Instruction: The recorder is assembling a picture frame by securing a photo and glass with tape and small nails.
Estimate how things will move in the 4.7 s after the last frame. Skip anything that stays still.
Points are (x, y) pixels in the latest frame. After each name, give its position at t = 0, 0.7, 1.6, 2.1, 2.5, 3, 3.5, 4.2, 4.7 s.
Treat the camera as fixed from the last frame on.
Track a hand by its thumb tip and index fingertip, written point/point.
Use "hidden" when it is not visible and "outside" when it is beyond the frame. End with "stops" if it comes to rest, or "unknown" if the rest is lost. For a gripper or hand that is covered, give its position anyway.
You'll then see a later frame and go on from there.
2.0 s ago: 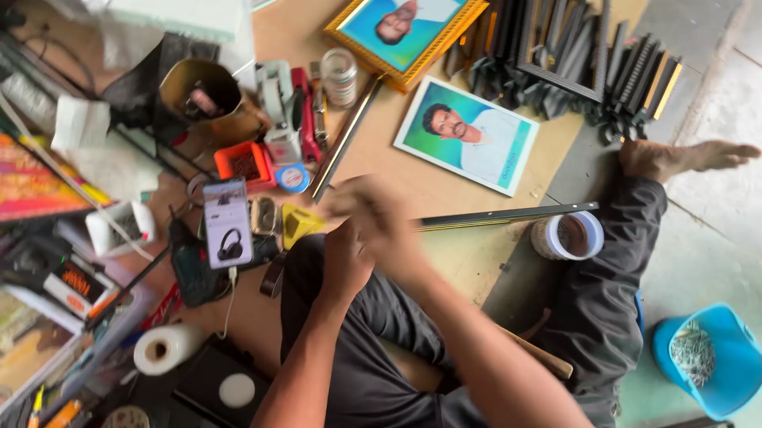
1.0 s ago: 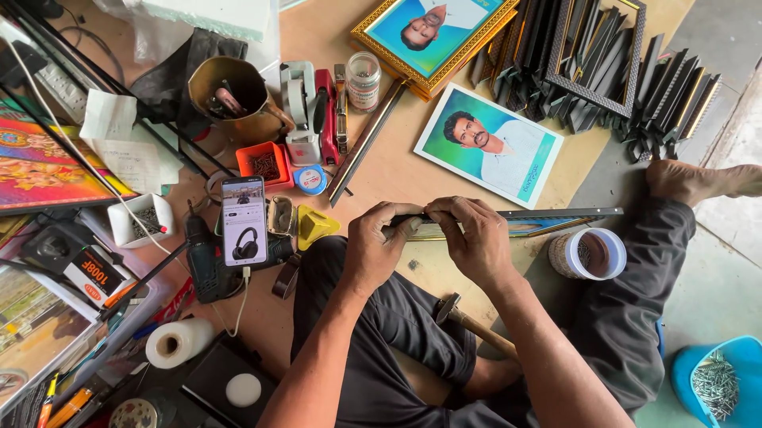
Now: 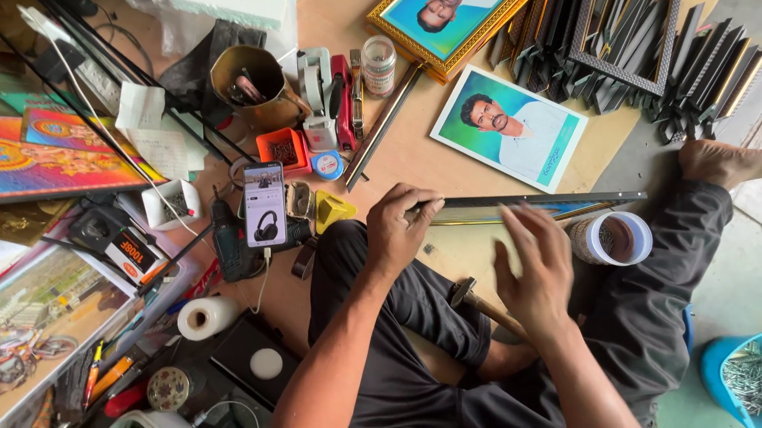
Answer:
black picture frame with portrait photo: (524, 208) (519, 208) (524, 209) (517, 205) (515, 205) (515, 208) (520, 204) (553, 186) (525, 211)
wooden-handled hammer: (502, 319) (527, 308) (504, 233) (552, 233) (497, 234) (497, 240) (509, 231) (554, 335) (589, 339)
left hand: (439, 200)/(437, 193) (436, 194)/(433, 188) (435, 200)/(431, 195) (436, 203)/(427, 182) (433, 200)/(427, 189) (432, 202)/(427, 191) (436, 196)/(433, 186) (570, 166)/(578, 137) (500, 195)/(506, 149)
right hand: (498, 243)/(502, 209) (534, 351)/(538, 328) (529, 277)/(529, 237) (555, 268)/(572, 236) (515, 274)/(511, 235) (523, 269)/(524, 229) (513, 268)/(511, 228) (514, 323)/(518, 309) (538, 331)/(544, 319)

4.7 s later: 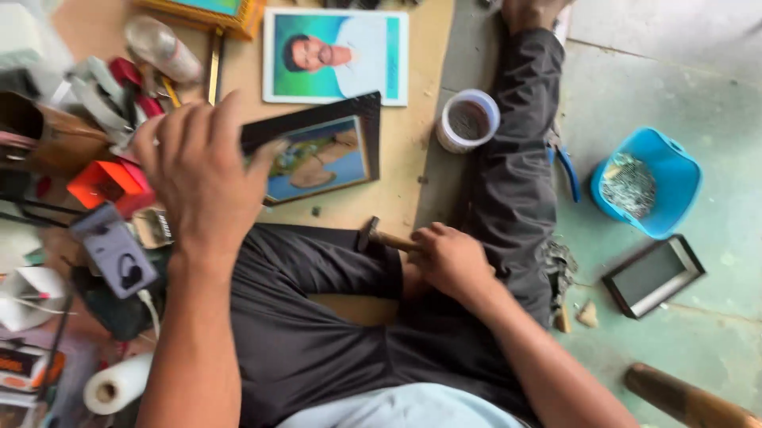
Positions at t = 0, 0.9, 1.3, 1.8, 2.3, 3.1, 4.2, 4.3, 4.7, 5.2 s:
black picture frame with portrait photo: (304, 155) (252, 179) (251, 182) (255, 174) (243, 180) (239, 180) (223, 177) (220, 178) (230, 175) (224, 177)
wooden-handled hammer: (417, 248) (376, 268) (376, 268) (376, 268) (376, 268) (376, 268) (403, 254) (421, 255) (558, 142) (417, 147)
left hand: (273, 150)/(233, 102) (349, 160)/(327, 143) (344, 161)/(320, 146) (344, 162)/(302, 147) (338, 170)/(305, 154) (305, 154)/(295, 145) (302, 141)/(294, 140) (299, 140)/(289, 140) (303, 136)/(295, 138) (307, 138)/(299, 137)
right hand: (415, 251)/(417, 237) (449, 137)/(453, 137) (445, 123)/(448, 119) (345, 140)/(342, 133) (325, 147)/(325, 146) (326, 143)/(309, 128) (413, 261)/(398, 244) (429, 266)/(412, 243) (550, 201)/(567, 168) (491, 187)/(479, 151)

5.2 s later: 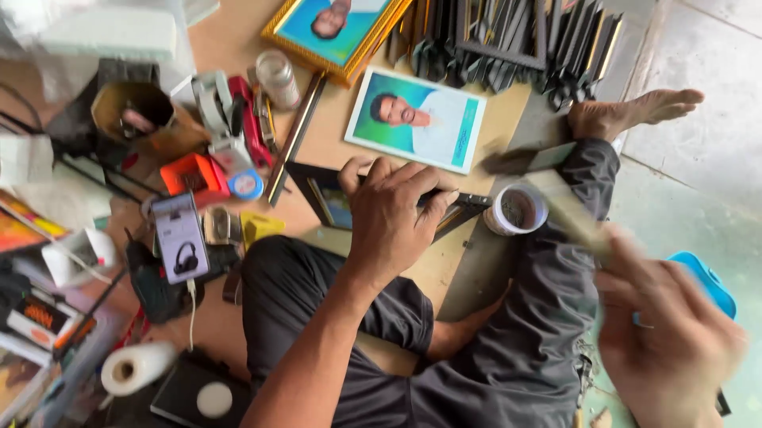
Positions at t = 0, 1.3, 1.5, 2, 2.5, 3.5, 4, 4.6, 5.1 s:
black picture frame with portrait photo: (375, 202) (377, 200) (382, 214) (376, 212) (381, 205) (436, 196) (436, 202) (435, 210) (433, 208)
wooden-handled hammer: (577, 226) (655, 239) (573, 244) (538, 232) (526, 329) (444, 336) stops
left hand: (457, 190)/(449, 187) (464, 217)/(438, 198) (460, 211)/(438, 191) (457, 211)/(435, 189) (452, 215)/(429, 189) (397, 196)/(385, 169) (384, 188)/(378, 169) (370, 197)/(361, 180) (363, 203)/(351, 187)
right hand: (613, 272)/(616, 240) (633, 283)/(652, 243) (601, 284)/(592, 260) (580, 277)/(560, 228) (514, 334)/(525, 308) (505, 197)/(502, 192) (518, 207)/(529, 206) (529, 210)/(540, 209) (509, 201)/(509, 202)

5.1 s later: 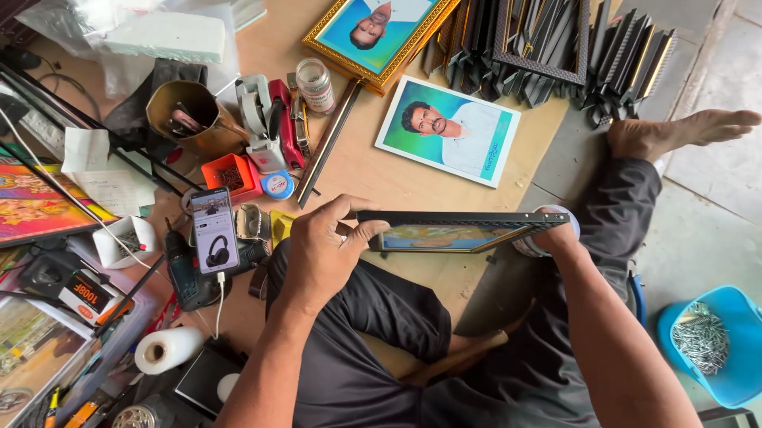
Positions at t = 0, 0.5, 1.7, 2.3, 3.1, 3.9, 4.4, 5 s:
black picture frame with portrait photo: (452, 232) (454, 234) (427, 241) (421, 240) (441, 236) (433, 238) (439, 238) (440, 241)
wooden-handled hammer: (458, 358) (458, 358) (458, 358) (458, 358) (446, 374) (529, 314) (523, 273) (482, 251)
left hand: (383, 223)/(373, 206) (386, 227)/(374, 209) (386, 222)/(385, 209) (392, 222)/(390, 210) (391, 215)/(390, 208) (392, 215)/(390, 208) (392, 218)/(389, 211) (389, 220)/(385, 214)
right hand: (535, 224)/(535, 225) (537, 229)/(534, 230) (415, 213)/(414, 205) (402, 214)/(402, 204) (442, 386)/(431, 351) (524, 366)/(524, 331) (505, 307)/(504, 295) (536, 287)/(532, 254)

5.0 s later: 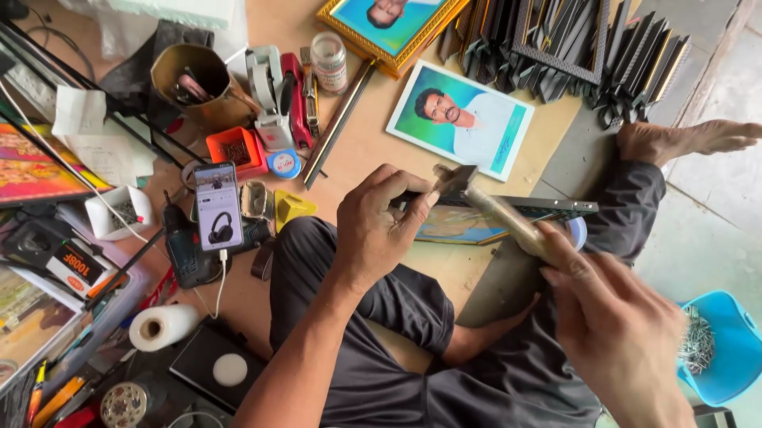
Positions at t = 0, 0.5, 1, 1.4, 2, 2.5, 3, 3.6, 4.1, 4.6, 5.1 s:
black picture frame with portrait photo: (482, 219) (490, 220) (486, 215) (497, 213) (490, 211) (492, 214) (474, 182) (461, 180) (442, 188) (453, 202) (451, 200)
wooden-handled hammer: (524, 232) (658, 245) (539, 223) (636, 233) (547, 217) (534, 213) (554, 295) (585, 247) (594, 199) (644, 236) (696, 273)
small white plastic tub of nails: (564, 234) (564, 234) (564, 234) (564, 234) (564, 234) (564, 234) (564, 234) (586, 207) (580, 156) (593, 163) (593, 163)
left hand: (431, 195)/(426, 188) (436, 195)/(431, 191) (434, 203)/(427, 184) (440, 200)/(430, 186) (439, 197)/(425, 184) (438, 198)/(424, 182) (409, 188)/(398, 168) (461, 181)/(456, 166) (375, 197)/(364, 185) (392, 194)/(383, 178) (393, 189)/(379, 171)
right hand: (583, 269)/(585, 236) (642, 288)/(634, 257) (559, 275)/(553, 234) (636, 285)/(628, 260) (587, 261)/(593, 214) (566, 251)/(570, 207) (539, 298)/(534, 272) (576, 243)/(560, 234) (571, 194)/(564, 190) unknown

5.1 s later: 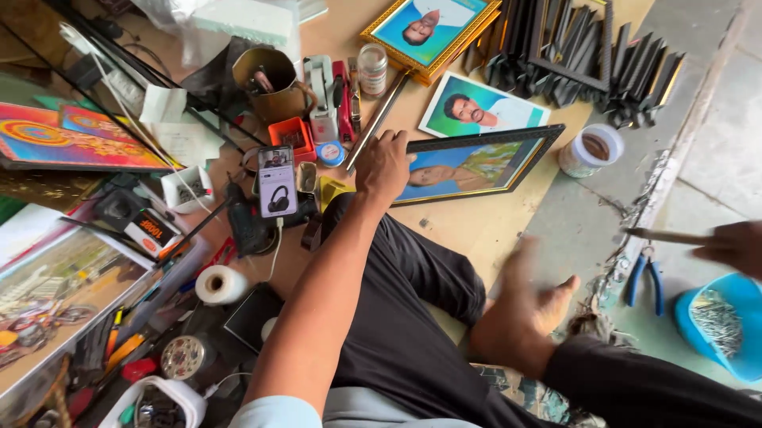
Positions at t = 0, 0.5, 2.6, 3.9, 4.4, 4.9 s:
black picture frame with portrait photo: (464, 165) (465, 168) (464, 141) (488, 171) (504, 181) (535, 156)
wooden-handled hammer: (702, 240) (609, 216) (579, 247) (579, 247) hidden hidden
dark crumpled rag: hidden hidden hidden (595, 195) (581, 224) (581, 224)
left hand: (414, 159)/(402, 143) (407, 157)/(399, 145) (404, 138)/(397, 131) (478, 140)/(469, 129) (463, 145)/(460, 131) (409, 123)/(405, 105)
right hand: (710, 260)/(718, 257) (571, 247)/(584, 235) (584, 346)/(576, 329) (528, 199)/(539, 193) (586, 209)/(584, 200) (651, 219)/(627, 207)

